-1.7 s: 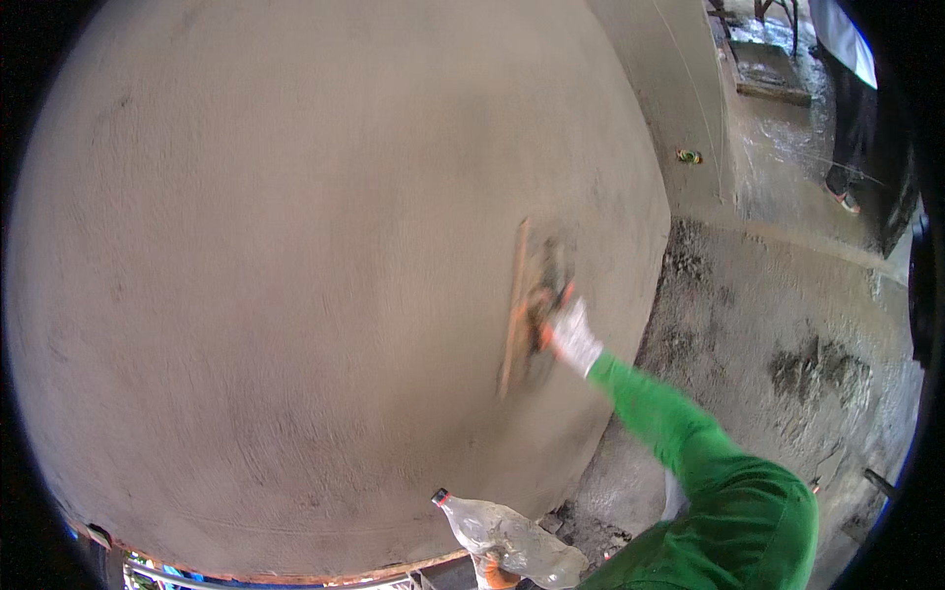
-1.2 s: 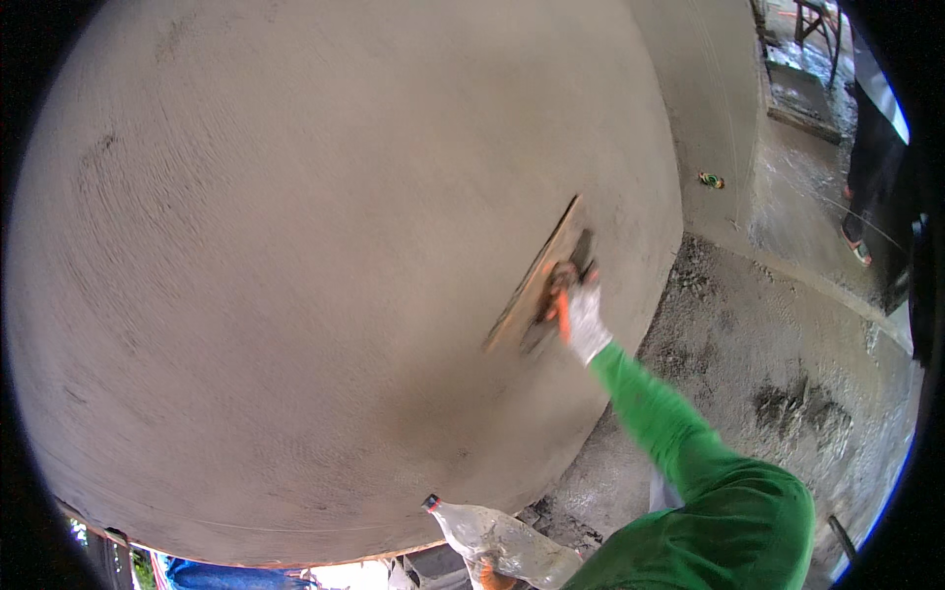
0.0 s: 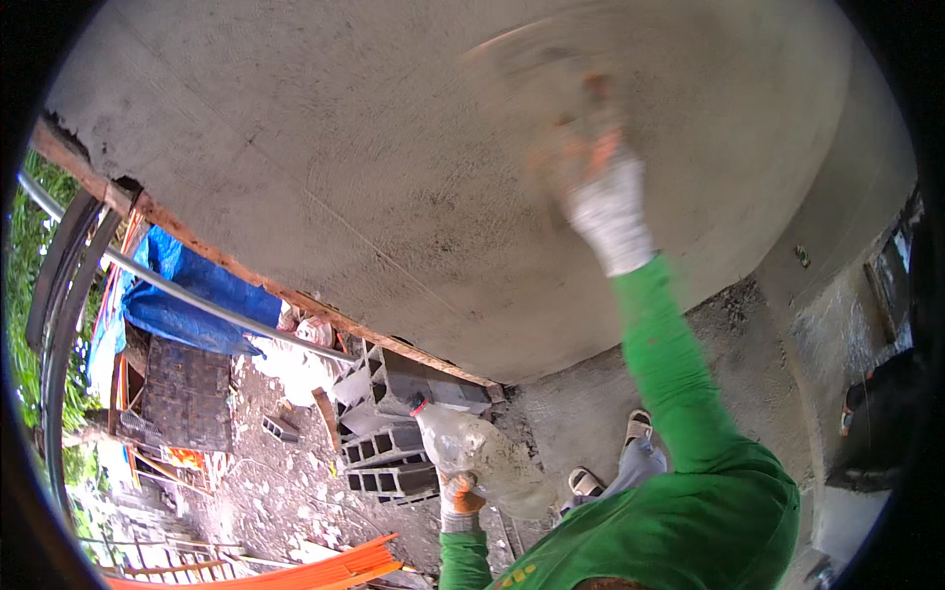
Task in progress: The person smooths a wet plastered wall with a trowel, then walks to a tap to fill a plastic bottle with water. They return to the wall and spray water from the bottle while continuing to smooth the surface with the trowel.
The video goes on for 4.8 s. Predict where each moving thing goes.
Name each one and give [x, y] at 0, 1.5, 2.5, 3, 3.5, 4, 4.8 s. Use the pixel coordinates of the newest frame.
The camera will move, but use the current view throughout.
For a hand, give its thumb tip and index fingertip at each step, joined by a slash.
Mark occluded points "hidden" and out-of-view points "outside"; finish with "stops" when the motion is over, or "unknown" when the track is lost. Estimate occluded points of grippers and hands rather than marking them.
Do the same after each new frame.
wooden plastering trowel: [558, 111] [743, 83] [587, 331] [809, 501] [763, 552] [762, 456] [549, 295]
clear plastic bottle: [480, 454] [521, 375] [572, 393] [761, 325] [661, 398] [729, 391] [460, 414]
left hand: [456, 478]/[456, 449] [493, 395]/[498, 357] [551, 384]/[545, 362] [739, 293]/[751, 294] [642, 377]/[655, 368] [713, 376]/[714, 365] [443, 419]/[425, 383]
right hand: [578, 162]/[581, 135] [760, 86]/[744, 104] [607, 335]/[587, 330] [823, 494]/[822, 489] [778, 543]/[780, 543] [768, 443]/[774, 440] [560, 300]/[562, 298]

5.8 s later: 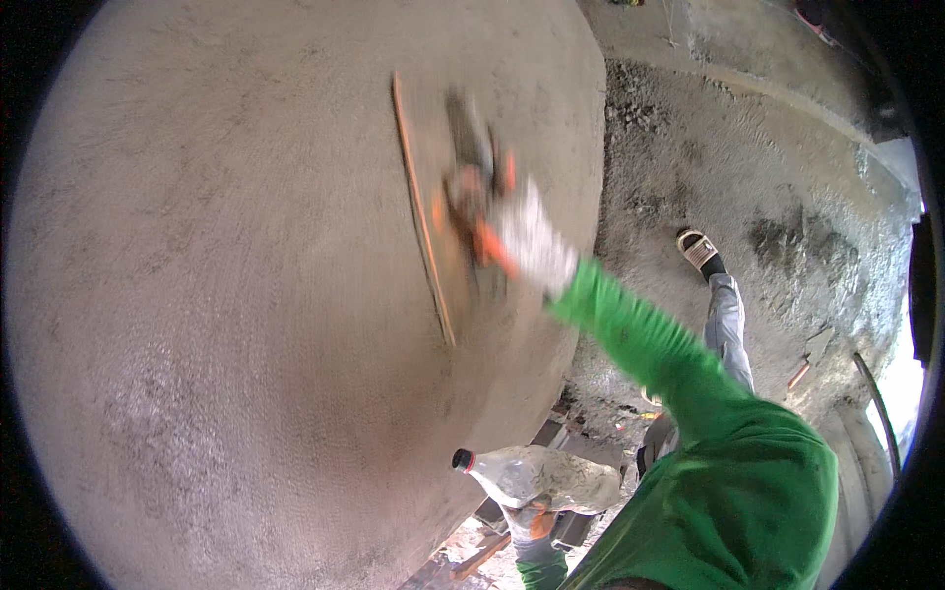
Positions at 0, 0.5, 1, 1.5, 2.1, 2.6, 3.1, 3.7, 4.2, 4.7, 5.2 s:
wooden plastering trowel: [452, 204] [397, 206] [412, 251] [499, 351] [435, 271] [582, 288] [820, 158] [849, 276] [859, 263] [777, 102] [700, 141]
clear plastic bottle: [540, 479] [535, 478] [537, 484] [529, 498] [524, 504] [553, 416] [659, 193] [683, 109] [685, 62] [680, 183] [666, 204]
left hand: [515, 497]/[513, 473] [521, 497]/[507, 472] [530, 507]/[503, 485] [496, 522]/[503, 506] [503, 518]/[503, 505] [535, 433]/[525, 414] [623, 181]/[641, 176] [644, 111]/[648, 99] [628, 53]/[646, 38] [645, 173]/[657, 166] [646, 204]/[637, 205]
right hand: [492, 196]/[489, 181] [450, 216]/[443, 185] [447, 233]/[452, 201] [511, 328]/[514, 322] [468, 279]/[472, 274] [605, 253]/[583, 270] [823, 145]/[825, 138] [855, 252]/[858, 239] [863, 246]/[867, 231] [771, 88]/[769, 72] [699, 125]/[699, 130]

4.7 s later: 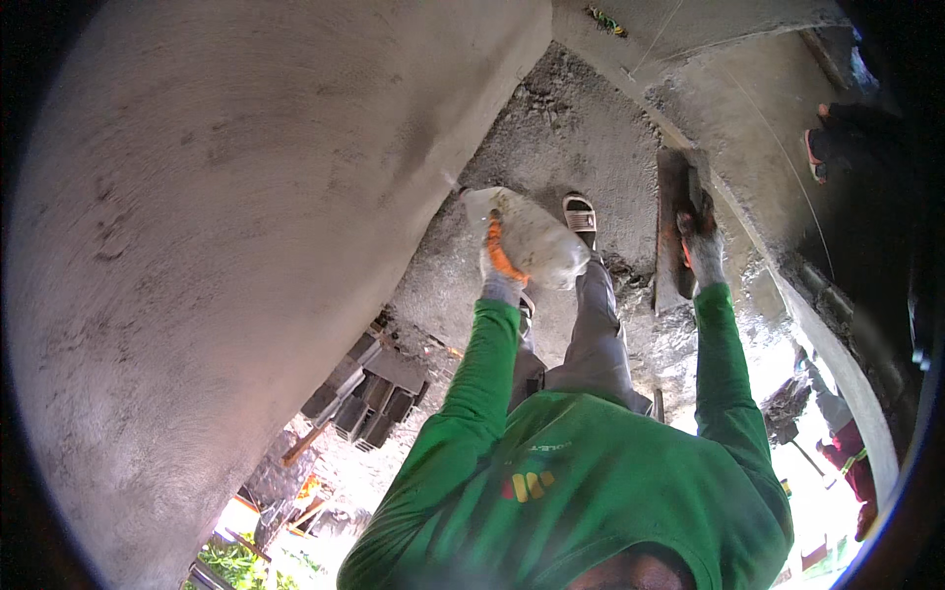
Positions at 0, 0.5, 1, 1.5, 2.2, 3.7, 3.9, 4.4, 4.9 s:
wooden plastering trowel: [681, 227] [580, 191] [457, 142] [404, 176] [412, 86] [466, 102] [444, 34] [489, 67] [486, 65]
clear plastic bottle: [524, 236] [499, 250] [452, 286] [433, 268] [426, 275] [442, 262] stops
left hand: [492, 215]/[513, 204] [474, 250]/[474, 232] [440, 299]/[433, 285] [433, 281]/[418, 275] [422, 287]/[407, 276] [444, 276]/[433, 260] [441, 273]/[429, 259] [444, 275]/[435, 263] [447, 265]/[440, 255]
right hand: [685, 215]/[702, 195] [590, 177]/[587, 178] [472, 135]/[471, 130] [406, 179]/[402, 163] [430, 106]/[429, 99] [472, 100]/[462, 96] [455, 59]/[458, 60] [493, 66]/[483, 74] [495, 62]/[491, 58]

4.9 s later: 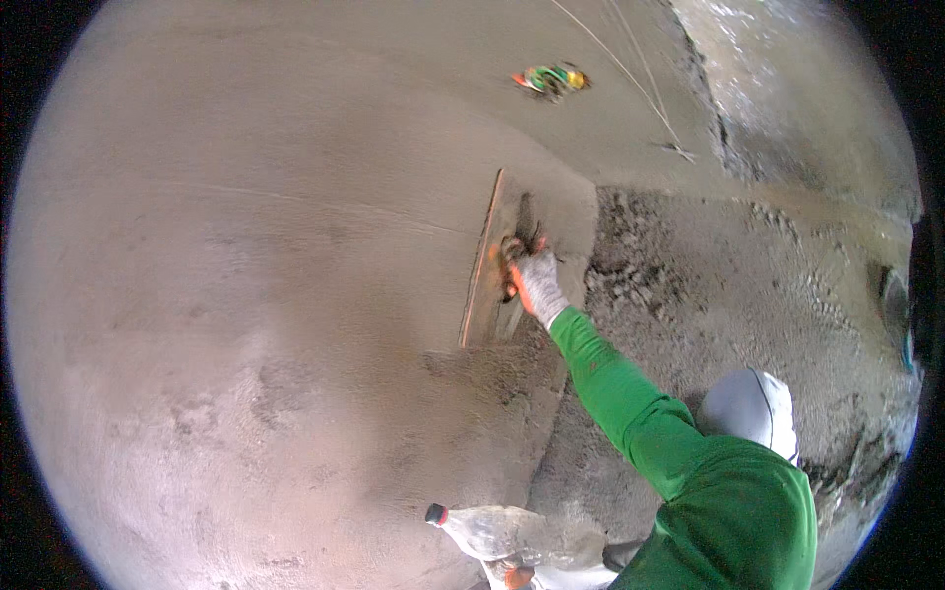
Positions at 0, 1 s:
wooden plastering trowel: [503, 263] [451, 261]
right hand: [510, 253]/[509, 249] [449, 254]/[452, 255]

